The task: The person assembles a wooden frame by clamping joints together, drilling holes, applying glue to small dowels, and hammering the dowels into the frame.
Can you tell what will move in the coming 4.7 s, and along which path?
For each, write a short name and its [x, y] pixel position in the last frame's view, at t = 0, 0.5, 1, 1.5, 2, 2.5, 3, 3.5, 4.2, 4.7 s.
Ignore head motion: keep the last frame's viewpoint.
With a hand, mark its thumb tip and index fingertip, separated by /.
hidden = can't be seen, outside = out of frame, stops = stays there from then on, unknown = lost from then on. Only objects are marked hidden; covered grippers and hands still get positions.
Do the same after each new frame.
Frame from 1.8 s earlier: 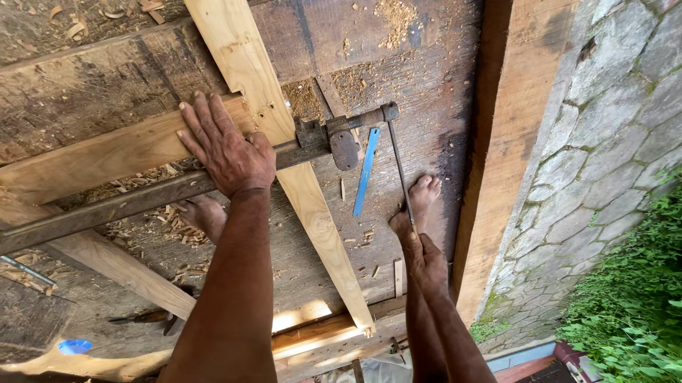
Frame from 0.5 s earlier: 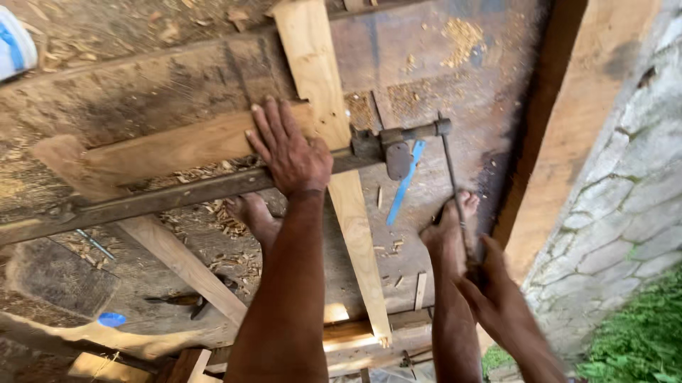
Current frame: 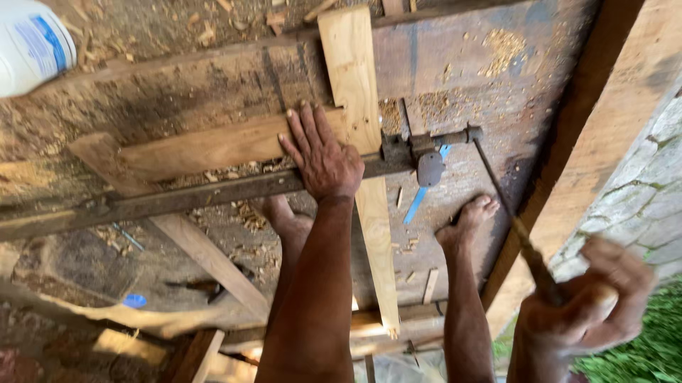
long metal rod tool: [518, 227] [503, 103] [494, 61] hidden hidden hidden hidden [539, 114] [513, 162] [513, 162]
left hand: [345, 152]/[313, 111] [347, 147]/[316, 108] [351, 137]/[319, 108] [348, 136]/[317, 105] [350, 138]/[320, 110] [344, 136]/[313, 109] stops
right hand: [604, 283]/[589, 245] [667, 109]/outside [561, 167]/[555, 164] [470, 196]/[479, 191] [467, 203]/[463, 196] [481, 197]/[485, 194] [484, 196]/[491, 199] [497, 169]/[512, 165] [487, 200]/[477, 190] [488, 202]/[491, 197]

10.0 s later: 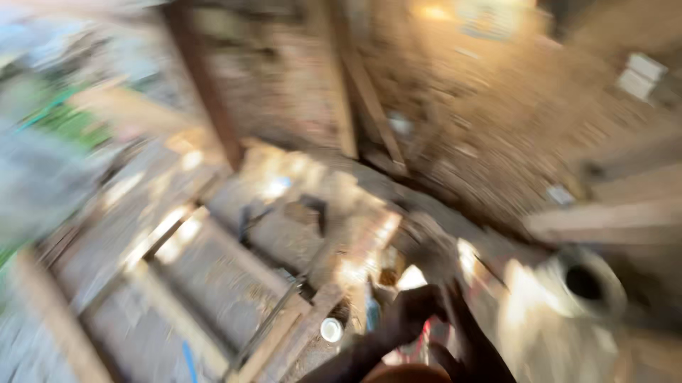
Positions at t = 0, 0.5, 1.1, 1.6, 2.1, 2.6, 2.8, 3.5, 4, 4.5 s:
left hand: [440, 315]/[449, 303] [421, 351]/[422, 349] [357, 365]/[359, 358] [337, 379]/[343, 371] outside outside [272, 371]/[279, 369] [311, 316]/[314, 320] [323, 316]/[325, 310] [330, 311]/[333, 312]
right hand: [425, 334]/[447, 276] [411, 372]/[393, 306] outside/[365, 320] outside/[337, 352] outside [358, 347]/[356, 343] [386, 304]/[399, 312] [377, 302]/[386, 308] [382, 323]/[391, 313] [376, 316]/[390, 305]

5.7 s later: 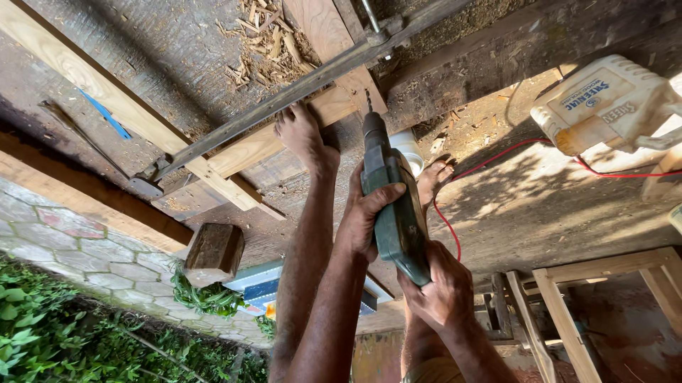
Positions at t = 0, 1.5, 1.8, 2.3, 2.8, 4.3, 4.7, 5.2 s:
green electric drill with red cord: [391, 197] [377, 185] [377, 189] [378, 190] [386, 177] [369, 164] stops
left hand: [399, 192]/[372, 159] [368, 175]/[350, 141] [369, 180]/[351, 143] [372, 179]/[351, 145] [418, 211]/[385, 154] [386, 195]/[364, 142] [389, 190]/[364, 139] [398, 185]/[357, 132]
right hand: [401, 268]/[418, 247] [395, 252]/[414, 231] [395, 253]/[414, 230] [394, 254]/[413, 232] [408, 243]/[427, 214] [390, 232]/[412, 203] [394, 228]/[415, 196] [395, 227]/[416, 201]

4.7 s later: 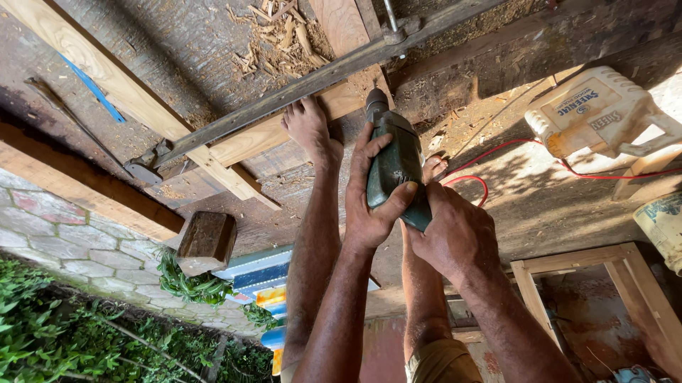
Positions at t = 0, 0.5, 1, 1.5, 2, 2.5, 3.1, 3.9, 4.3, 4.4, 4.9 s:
green electric drill with red cord: [393, 163] [394, 161] [398, 161] [397, 164] [397, 163] [393, 143] [411, 201] [402, 193] [401, 193] [399, 193] [402, 185]
left hand: [413, 189]/[388, 138] [420, 184]/[380, 131] [421, 182]/[377, 131] [417, 186]/[377, 134] [415, 181]/[375, 134] [406, 164]/[369, 126] [415, 181]/[393, 160] [404, 187]/[379, 157] [403, 186]/[377, 156] [401, 184]/[376, 155] [398, 170]/[377, 151]
right hand: [408, 223]/[428, 193] [408, 222]/[429, 197] [408, 221]/[427, 196] [406, 228]/[427, 198] [408, 223]/[426, 198] [405, 205]/[421, 188] [425, 266]/[441, 242] [413, 251]/[429, 229] [411, 252]/[426, 229] [410, 252]/[426, 230] [415, 240]/[435, 223]

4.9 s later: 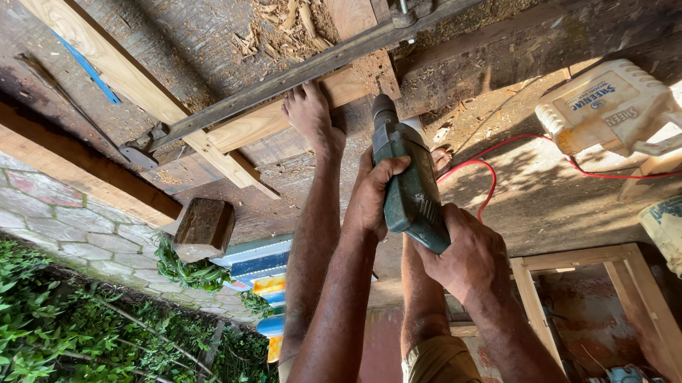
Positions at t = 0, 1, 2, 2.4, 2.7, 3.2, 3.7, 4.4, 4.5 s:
green electric drill with red cord: [406, 179] [401, 173] [397, 165] [398, 161] [395, 159] [429, 247] [435, 367] [253, 347] [230, 330]
left hand: [403, 163]/[381, 141] [390, 151]/[389, 141] [385, 144]/[387, 133] [383, 141]/[398, 138] [376, 132]/[393, 127] [420, 229]/[407, 202] [418, 360]/[407, 323] [234, 341]/[250, 305] [207, 328]/[226, 290]
right hand: [417, 236]/[439, 219] [416, 231]/[439, 212] [418, 221]/[438, 202] [423, 217]/[439, 194] [419, 203]/[434, 183] [447, 315]/[467, 288] outside/[474, 380] outside/[278, 372] [264, 376]/[254, 348]

